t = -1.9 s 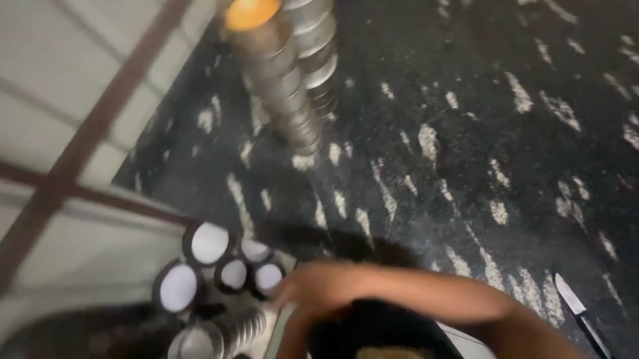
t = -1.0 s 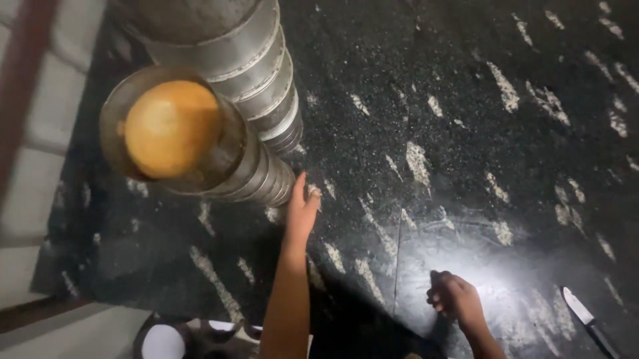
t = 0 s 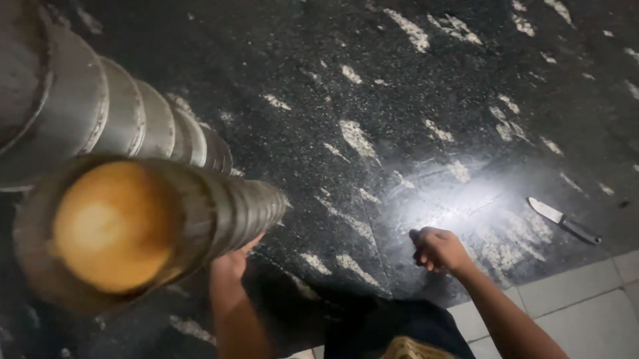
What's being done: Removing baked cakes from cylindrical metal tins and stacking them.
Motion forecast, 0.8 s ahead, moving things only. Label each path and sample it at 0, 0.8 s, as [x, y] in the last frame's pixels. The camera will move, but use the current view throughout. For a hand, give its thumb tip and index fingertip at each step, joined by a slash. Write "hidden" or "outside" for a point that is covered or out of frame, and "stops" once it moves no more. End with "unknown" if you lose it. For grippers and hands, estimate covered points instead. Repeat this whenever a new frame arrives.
stack of narrow metal cake tins: [180, 219] [508, 101]
left hand: [232, 221]/[241, 208] [382, 137]/[386, 131]
right hand: [424, 235]/[419, 247] [444, 251]/[436, 260]

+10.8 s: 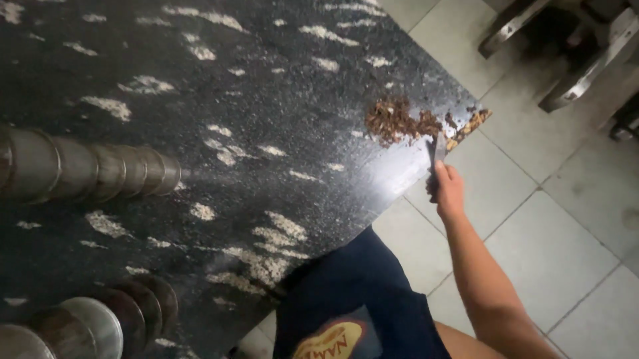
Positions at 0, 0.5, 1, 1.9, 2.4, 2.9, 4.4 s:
black-handled knife: [436, 165] [457, 196] [406, 210] [283, 208] [260, 208] [227, 235] [210, 276]
shiny silver cake tin: hidden hidden hidden [227, 217] [247, 242] [227, 231] [197, 267]
right hand: [439, 162]/[433, 173] [436, 197]/[441, 200] [407, 216]/[410, 206] [297, 215]/[297, 191] [271, 205]/[274, 194] [246, 225]/[245, 207] [200, 232]/[194, 211]

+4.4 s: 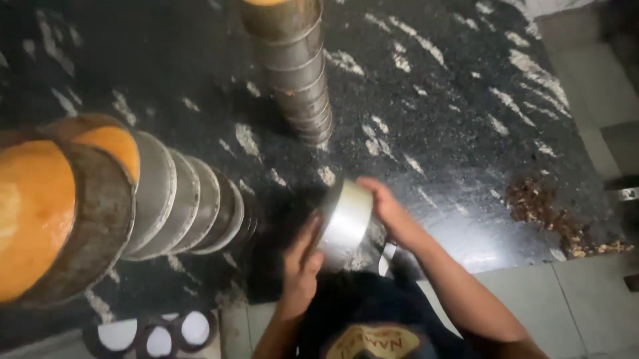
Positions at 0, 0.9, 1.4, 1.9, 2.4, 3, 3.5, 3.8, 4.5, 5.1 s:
black-handled knife: [387, 254] [387, 254] [387, 254] [387, 254] [387, 254] [387, 254] [368, 227] [359, 229] [356, 227] [337, 232]
shiny silver cake tin: [344, 221] [355, 212] [350, 202] [364, 215] [280, 184] [291, 191] stops
dark tarnished cake tin: [50, 219] [50, 219] [50, 219] [50, 219] [50, 219] [50, 219] [87, 162] [74, 155] [289, 189] [316, 190]
round golden cake: [28, 217] [28, 217] [28, 217] [28, 217] [28, 217] [28, 217] [55, 160] [38, 158] [276, 182] [315, 182]
left hand: [319, 246]/[318, 216] [343, 266]/[335, 212] [346, 261]/[336, 209] [342, 281]/[337, 223] [246, 196]/[265, 183] [245, 235]/[247, 228] outside outside [241, 179]/[194, 143] [286, 181]/[246, 139]
right hand: [381, 199]/[358, 182] [377, 222]/[353, 199] [386, 228]/[363, 207] [368, 177]/[349, 165] [432, 148]/[399, 149] [380, 227]/[375, 208] [388, 240]/[386, 221] [380, 240]/[377, 222] [393, 247]/[382, 228] [365, 262]/[358, 243]

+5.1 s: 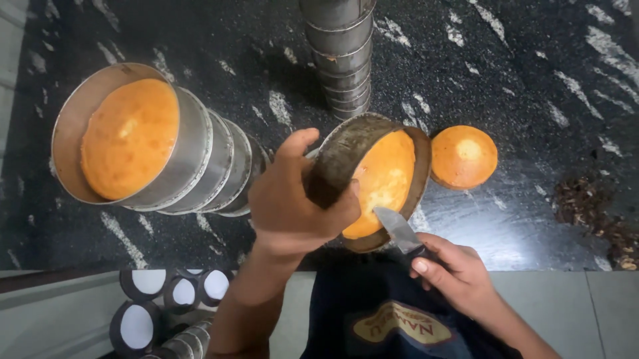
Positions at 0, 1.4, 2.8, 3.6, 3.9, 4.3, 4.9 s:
black-handled knife: [412, 247] [599, 282] [547, 344] [472, 279] [455, 232] [428, 204] [417, 194]
dark tarnished cake tin: [369, 182] [415, 197] [406, 197] [400, 196] [396, 195] [390, 209] [395, 200]
round golden cake: [381, 182] [417, 200] [411, 200] hidden hidden hidden hidden
left hand: [352, 180]/[312, 130] [392, 192]/[371, 154] [399, 197]/[392, 164] [400, 216]/[397, 172] [396, 218]/[391, 172] [379, 236]/[369, 191] [397, 215]/[382, 178]
right hand: [416, 264]/[408, 242] [545, 285]/[568, 272] [525, 335]/[515, 335] [467, 288]/[442, 279] [442, 248]/[449, 228] [421, 219]/[426, 198] [424, 214]/[418, 193]

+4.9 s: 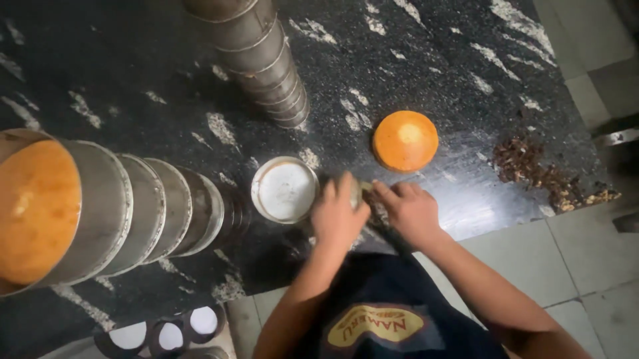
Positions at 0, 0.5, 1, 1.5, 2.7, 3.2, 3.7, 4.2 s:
black-handled knife: [370, 187] [372, 197] [375, 221] [370, 224] stops
dark tarnished cake tin: [354, 195] [353, 196] [340, 233] [341, 213] [264, 203] [266, 191] [273, 191] [267, 191]
round golden cake: hidden hidden hidden hidden [398, 186] [395, 130] [401, 132] [405, 126]
left hand: [360, 209]/[338, 176] [368, 211]/[340, 179] [337, 260]/[308, 227] [323, 230]/[318, 205] [231, 230]/[246, 201] [231, 220]/[243, 208] [250, 220]/[246, 210] [191, 269]/[184, 258]
right hand: [386, 202]/[376, 183] [387, 217]/[379, 194] [377, 220]/[378, 212] [374, 191]/[357, 173] [441, 166]/[406, 156] [377, 155]/[389, 111] [426, 117]/[428, 107] [430, 133]/[445, 119]

